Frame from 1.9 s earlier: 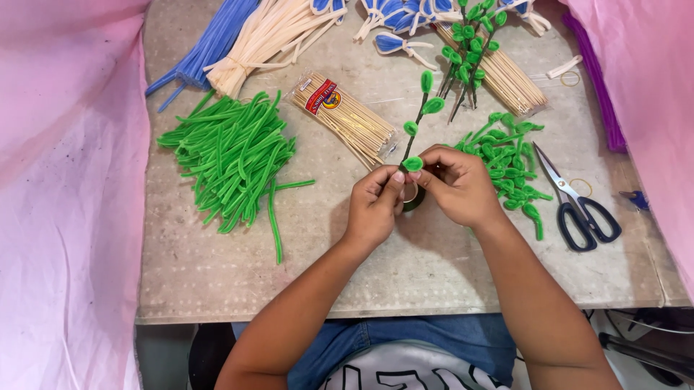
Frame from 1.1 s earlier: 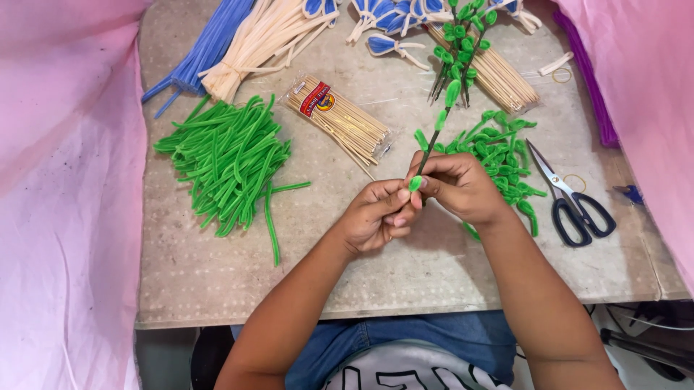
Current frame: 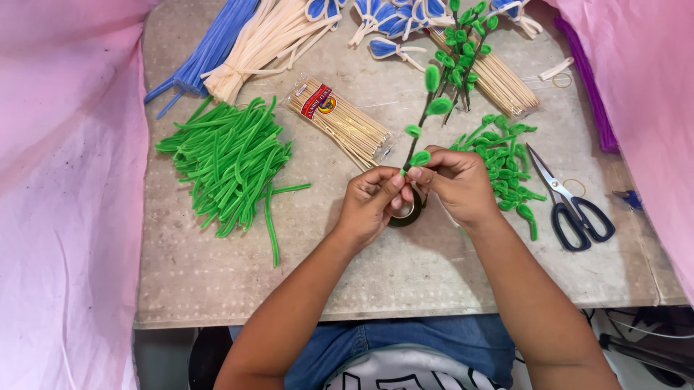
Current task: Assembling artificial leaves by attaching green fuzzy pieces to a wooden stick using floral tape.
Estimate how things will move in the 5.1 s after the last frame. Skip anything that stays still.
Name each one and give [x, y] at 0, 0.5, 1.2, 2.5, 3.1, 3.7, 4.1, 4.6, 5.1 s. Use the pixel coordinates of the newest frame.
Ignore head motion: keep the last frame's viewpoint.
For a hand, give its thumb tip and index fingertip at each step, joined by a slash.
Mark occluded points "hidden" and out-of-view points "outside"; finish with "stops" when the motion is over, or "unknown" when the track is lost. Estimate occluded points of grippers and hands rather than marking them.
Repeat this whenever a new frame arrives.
wooden stick with green fuzzy leaves: [419, 130] [421, 130] [439, 132] [424, 131] [401, 150] [381, 167] [381, 164] [397, 147] [415, 137]
left hand: [403, 176]/[408, 175] [406, 184]/[412, 183] [413, 187]/[418, 187] [410, 185]/[423, 189] [398, 175]/[392, 158] [390, 165]/[369, 141] [370, 151]/[369, 150] [357, 180]/[366, 155] [344, 154]/[397, 149]
right hand: [415, 170]/[418, 172] [407, 171]/[407, 177] [421, 173]/[429, 181] [416, 174]/[417, 175] [402, 191]/[399, 190] [389, 207]/[386, 208] [386, 202]/[384, 204] [396, 191]/[394, 191] [406, 181]/[405, 179]

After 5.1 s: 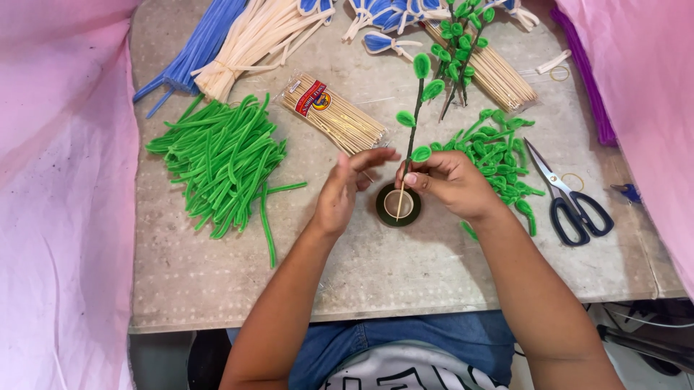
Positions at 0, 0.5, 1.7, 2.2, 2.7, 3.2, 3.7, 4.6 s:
wooden stick with green fuzzy leaves: [412, 134] [419, 129] [384, 115] [375, 118] [371, 120] [399, 121] [413, 120] [380, 118]
green fuzzy pipe-cleaner leaf: hidden hidden hidden hidden [491, 137] [430, 172] [408, 166] [390, 180]
left hand: [340, 154]/[394, 147] [400, 187]/[400, 180] [387, 172]/[392, 174] [384, 174]/[382, 165] [384, 172]/[389, 169] [392, 173]/[395, 170] [399, 179]/[398, 176] [378, 159]/[391, 157]
right hand: [403, 180]/[402, 178] [406, 175]/[405, 172] [452, 130]/[449, 126] [507, 149]/[496, 150] [501, 140]/[495, 140] [438, 162]/[437, 151] [407, 172]/[414, 156] [394, 175]/[398, 163]

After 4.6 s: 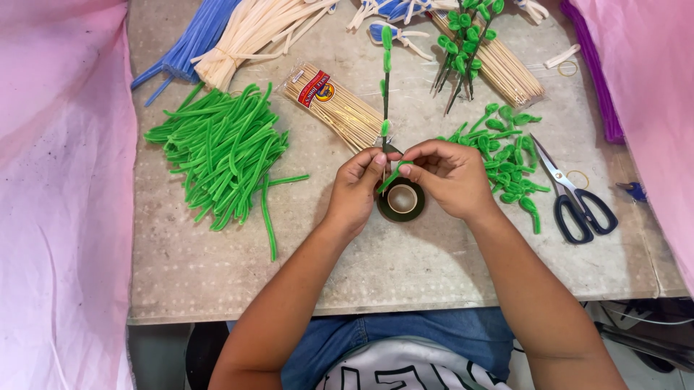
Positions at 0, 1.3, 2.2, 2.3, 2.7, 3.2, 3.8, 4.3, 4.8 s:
wooden stick with green fuzzy leaves: [386, 110] [421, 117] [407, 117] [406, 117] [411, 115] [409, 116] [418, 119] [417, 117] [423, 118]
green fuzzy pipe-cleaner leaf: [395, 174] [415, 165] [434, 149] [430, 148] [439, 139] [419, 156] [417, 149] [427, 146] [427, 147]
left hand: [383, 152]/[397, 151] [413, 174]/[418, 174] [402, 169]/[407, 169] [400, 167]/[406, 170] [402, 166]/[410, 173] [394, 164]/[405, 162] stops
right hand: [399, 169]/[404, 157] [422, 148]/[428, 140] [443, 136]/[440, 133] [434, 143]/[438, 131] [433, 137]/[431, 130] [429, 156]/[429, 153] [423, 149]/[414, 144] [430, 151]/[422, 158] [429, 152]/[428, 142]

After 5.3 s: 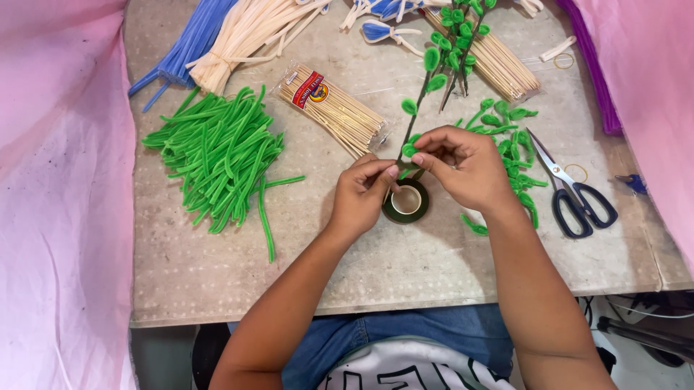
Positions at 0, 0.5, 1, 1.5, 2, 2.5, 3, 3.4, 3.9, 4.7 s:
wooden stick with green fuzzy leaves: [413, 119] [402, 117] [408, 113] [404, 112] [400, 111] [399, 112] [411, 117] [413, 117] [414, 118] [407, 113]
green fuzzy pipe-cleaner leaf: [410, 153] [395, 149] [389, 149] [384, 148] [381, 147] [381, 148] [390, 157] [384, 154] [386, 156] [410, 144]
left hand: [393, 166]/[401, 163] [394, 167]/[404, 161] [391, 167]/[409, 163] [389, 164]/[401, 170] [386, 162]/[400, 167] [384, 161]/[399, 171] [394, 169]/[410, 176] [394, 169]/[403, 190] [390, 174]/[399, 193] [399, 167]/[409, 170]
right hand: [414, 157]/[414, 143] [399, 153]/[403, 146] [398, 148]/[403, 145] [394, 154]/[400, 147] [393, 158]/[393, 154] [396, 159]/[397, 159] [399, 161]/[406, 170] [395, 157]/[406, 166] [399, 163]/[396, 166] [399, 153]/[400, 160]

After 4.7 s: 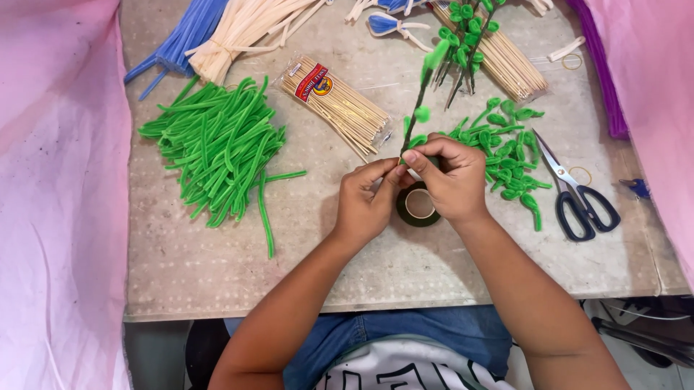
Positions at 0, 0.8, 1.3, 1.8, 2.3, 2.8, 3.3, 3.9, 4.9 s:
wooden stick with green fuzzy leaves: [416, 110] [428, 104] [445, 110] [455, 108] [456, 112] [440, 108] [429, 109] [429, 111] [397, 118]
green fuzzy pipe-cleaner leaf: [418, 142] [408, 133] [433, 148] [423, 133] [426, 138] [414, 129] [420, 142] [431, 153] [401, 158]
left hand: [406, 166]/[416, 169] [413, 181]/[417, 172] [401, 175]/[414, 185] [414, 176]/[418, 178] [413, 178]/[425, 196] [402, 171]/[422, 183] [413, 174]/[425, 184] [403, 178]/[408, 156] [400, 162]/[394, 159]
right hand: [406, 151]/[407, 158] [411, 152]/[411, 156] [414, 165]/[400, 167] [408, 166]/[419, 169] [412, 172]/[421, 178] [417, 161]/[405, 162] [399, 170]/[406, 169] [406, 169]/[422, 175] [393, 171]/[403, 192]

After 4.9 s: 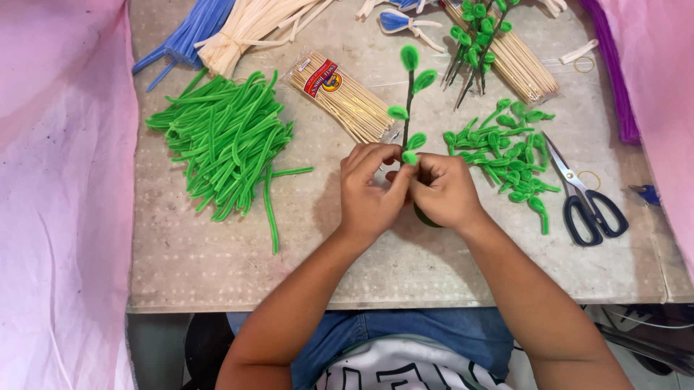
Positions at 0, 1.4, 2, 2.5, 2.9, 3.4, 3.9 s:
wooden stick with green fuzzy leaves: [408, 117] [418, 98] [414, 97] [401, 95] [402, 95] [415, 103] [401, 98]
green fuzzy pipe-cleaner leaf: [410, 157] [401, 131] [399, 127] [387, 125] [387, 126] [398, 134] [389, 125]
green fuzzy pipe-cleaner leaf: hidden hidden hidden [506, 124] [477, 128] [437, 167] [422, 166]
left hand: [409, 161]/[403, 158] [421, 181]/[411, 181] [418, 177]/[410, 175] [408, 169]/[399, 168] [407, 168]/[399, 168] [416, 173]/[409, 174] [410, 169]/[405, 170]
right hand: [401, 170]/[411, 191] [412, 161]/[410, 168] [413, 164]/[410, 161] [506, 137]/[512, 131] [487, 136]/[484, 124] [441, 171]/[436, 160] [423, 172]/[420, 162]

